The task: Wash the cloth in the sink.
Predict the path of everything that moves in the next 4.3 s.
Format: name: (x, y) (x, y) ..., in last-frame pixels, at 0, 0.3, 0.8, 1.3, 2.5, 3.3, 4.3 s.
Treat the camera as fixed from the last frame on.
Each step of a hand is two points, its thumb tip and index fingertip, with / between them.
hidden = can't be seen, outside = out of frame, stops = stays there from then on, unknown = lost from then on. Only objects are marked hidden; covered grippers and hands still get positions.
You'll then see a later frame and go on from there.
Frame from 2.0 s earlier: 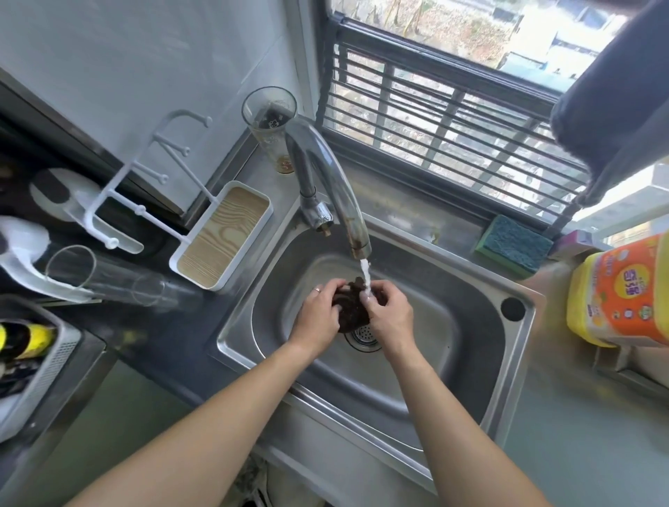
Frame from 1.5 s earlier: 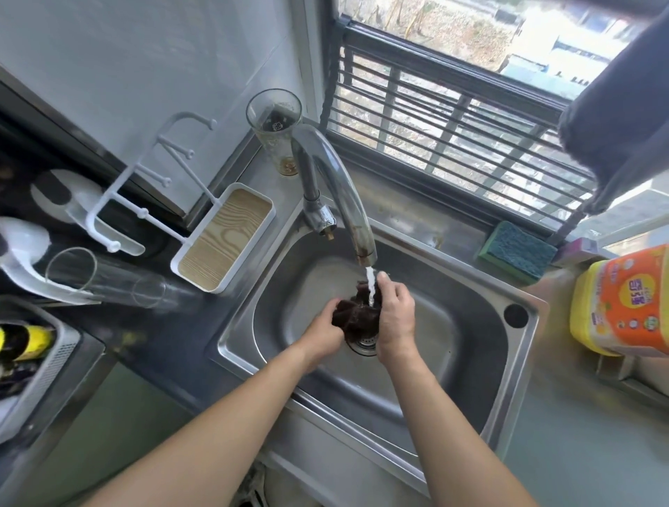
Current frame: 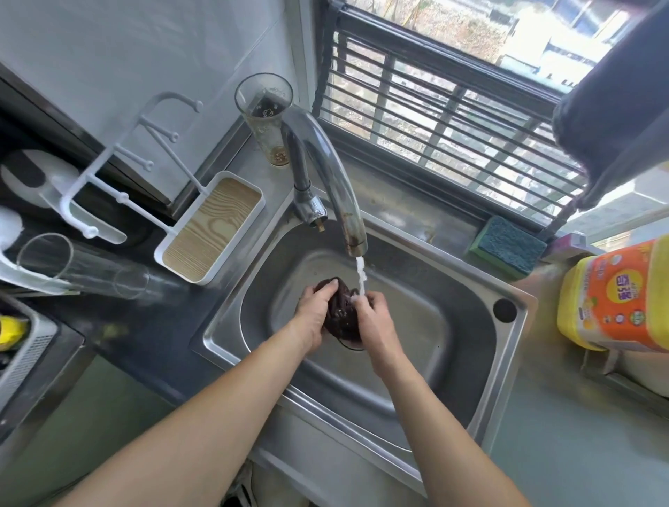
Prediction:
dark brown cloth: (342, 312) (340, 311) (346, 303) (355, 320) (360, 320) (348, 309) (349, 329)
left hand: (339, 281)/(334, 286) (342, 283)/(353, 296) (321, 284)/(327, 291) (363, 291)/(365, 307) (353, 295)/(359, 308) (343, 291)/(352, 299) (353, 283)/(362, 305)
right hand: (352, 295)/(355, 300) (343, 287)/(345, 298) (376, 279)/(379, 292) (380, 281)/(367, 296) (397, 285)/(385, 310) (355, 290)/(354, 298) (359, 279)/(356, 307)

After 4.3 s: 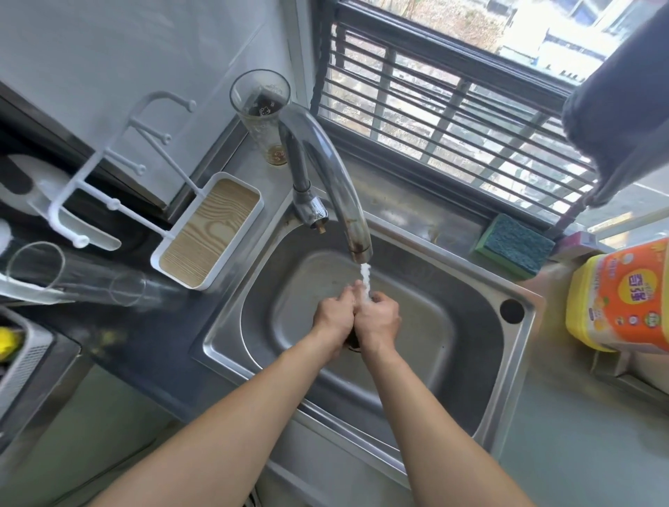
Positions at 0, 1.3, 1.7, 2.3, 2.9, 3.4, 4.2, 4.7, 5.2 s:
dark brown cloth: (352, 332) (348, 314) (364, 307) (366, 314) (360, 323) (351, 313) (358, 311) (355, 322) (343, 316)
left hand: (355, 285)/(365, 307) (336, 280)/(355, 296) (346, 286)/(357, 293) (360, 287)/(364, 311) (365, 290)/(370, 314) (339, 279)/(360, 300) (332, 296)/(335, 300) (356, 299)/(367, 317) (342, 299)/(343, 297)
right hand: (362, 281)/(359, 309) (350, 291)/(353, 303) (387, 299)/(377, 293) (397, 289)/(380, 294) (392, 281)/(377, 299) (342, 289)/(335, 305) (386, 291)/(369, 294) (380, 285)/(372, 302) (342, 307)/(345, 305)

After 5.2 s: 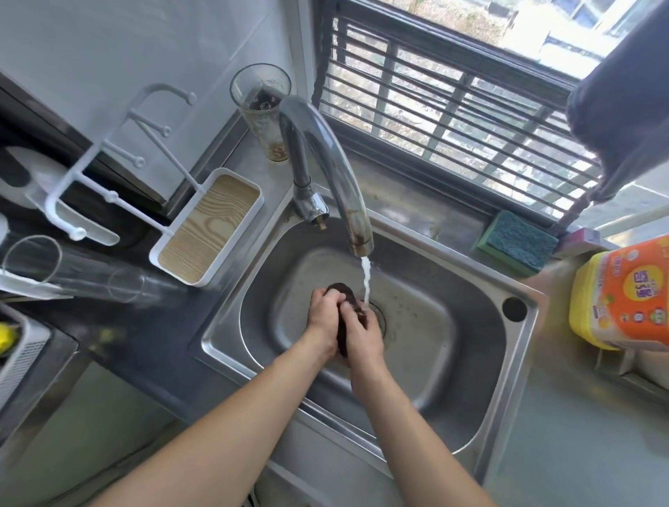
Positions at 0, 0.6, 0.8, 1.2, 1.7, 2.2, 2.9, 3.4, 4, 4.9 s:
dark brown cloth: (343, 314) (350, 310) (342, 318) (355, 316) (353, 316) (355, 324) (346, 306) (351, 327) (356, 320) (343, 309)
left hand: (342, 296)/(343, 295) (335, 277)/(347, 295) (341, 279)/(351, 298) (331, 290)/(332, 298) (330, 291)/(337, 308) (362, 299)/(363, 317) (337, 297)/(332, 291) (355, 299)/(364, 315) (356, 317)/(351, 304) (337, 287)/(355, 303)
right hand: (343, 305)/(346, 302) (368, 290)/(365, 308) (349, 298)/(348, 310) (379, 303)/(370, 302) (386, 290)/(385, 293) (385, 285)/(366, 303) (363, 309)/(365, 310) (368, 293)/(358, 311) (375, 283)/(377, 294) (338, 295)/(342, 314)

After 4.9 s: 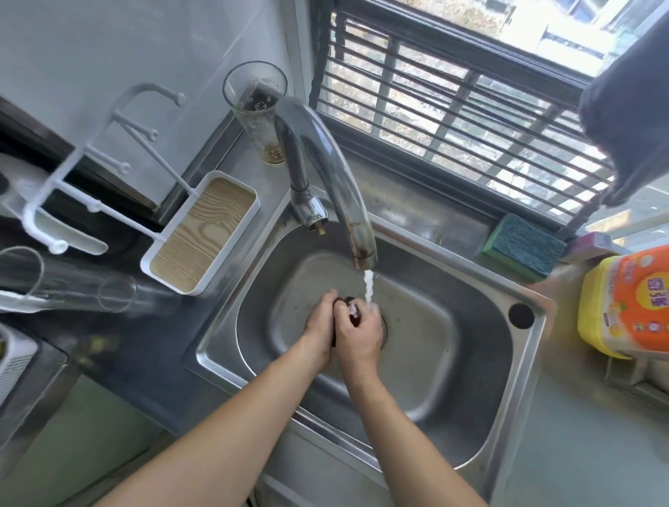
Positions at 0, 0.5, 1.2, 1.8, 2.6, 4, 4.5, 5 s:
dark brown cloth: (344, 317) (350, 316) (342, 339) (361, 328) (368, 332) (357, 322) (347, 333) (351, 307)
left hand: (337, 293)/(356, 309) (334, 295)/(347, 303) (352, 295)/(364, 319) (355, 326)/(353, 319) (368, 323)/(364, 323) (343, 303)/(339, 310) (356, 299)/(361, 311) (345, 289)/(355, 293)
right hand: (339, 303)/(343, 322) (377, 300)/(366, 304) (352, 300)/(354, 319) (382, 303)/(378, 306) (395, 293)/(387, 305) (393, 286)/(382, 298) (363, 284)/(358, 297) (355, 296)/(351, 289)

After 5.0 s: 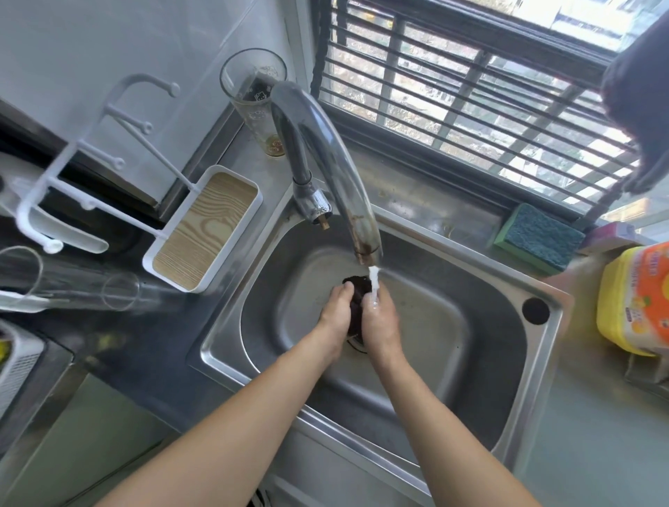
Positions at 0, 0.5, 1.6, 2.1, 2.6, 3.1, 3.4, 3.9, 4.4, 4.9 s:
dark brown cloth: (358, 303) (363, 325) (355, 307) (370, 318) (361, 319) (367, 326) (367, 315) (357, 327) (361, 309) (377, 319)
left hand: (351, 285)/(361, 289) (358, 278)/(374, 309) (318, 296)/(330, 291) (356, 288)/(364, 313) (365, 292)/(370, 310) (371, 297)/(377, 315) (371, 322)/(362, 312) (361, 286)/(372, 309) (334, 286)/(350, 300) (361, 300)/(376, 322)
right hand: (361, 293)/(357, 285) (367, 285)/(381, 308) (398, 283)/(388, 297) (403, 283)/(390, 293) (380, 273)/(377, 293) (395, 266)/(388, 295) (407, 275)/(403, 289) (370, 288)/(370, 306) (383, 299)/(371, 300) (404, 281)/(396, 295)

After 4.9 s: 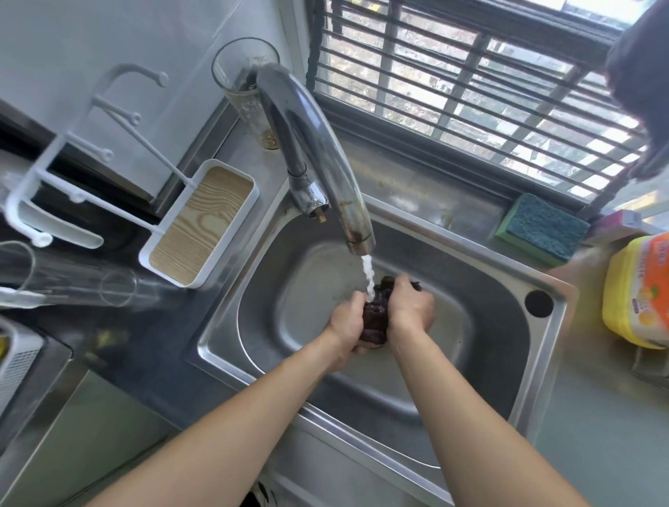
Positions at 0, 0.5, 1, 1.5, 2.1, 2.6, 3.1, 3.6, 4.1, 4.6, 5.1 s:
dark brown cloth: (376, 314) (361, 329) (355, 319) (353, 303) (355, 323) (359, 319) (356, 309) (360, 326) (365, 329) (362, 317) (368, 317)
left hand: (360, 294)/(375, 316) (358, 292)/(369, 313) (347, 291)/(361, 301) (348, 289)/(360, 283) (355, 281)/(366, 296) (335, 285)/(354, 303) (347, 284)/(372, 296) (365, 280)/(382, 303) (362, 285)/(363, 315) (354, 286)/(367, 300) (352, 295)/(355, 290)
right hand: (404, 275)/(396, 289) (364, 289)/(367, 302) (356, 287)/(360, 304) (367, 276)/(363, 285) (367, 272)/(365, 297) (368, 291)/(363, 293) (359, 307)/(355, 295) (368, 281)/(368, 302) (389, 273)/(372, 308) (370, 302)/(358, 304) (393, 284)/(378, 300)

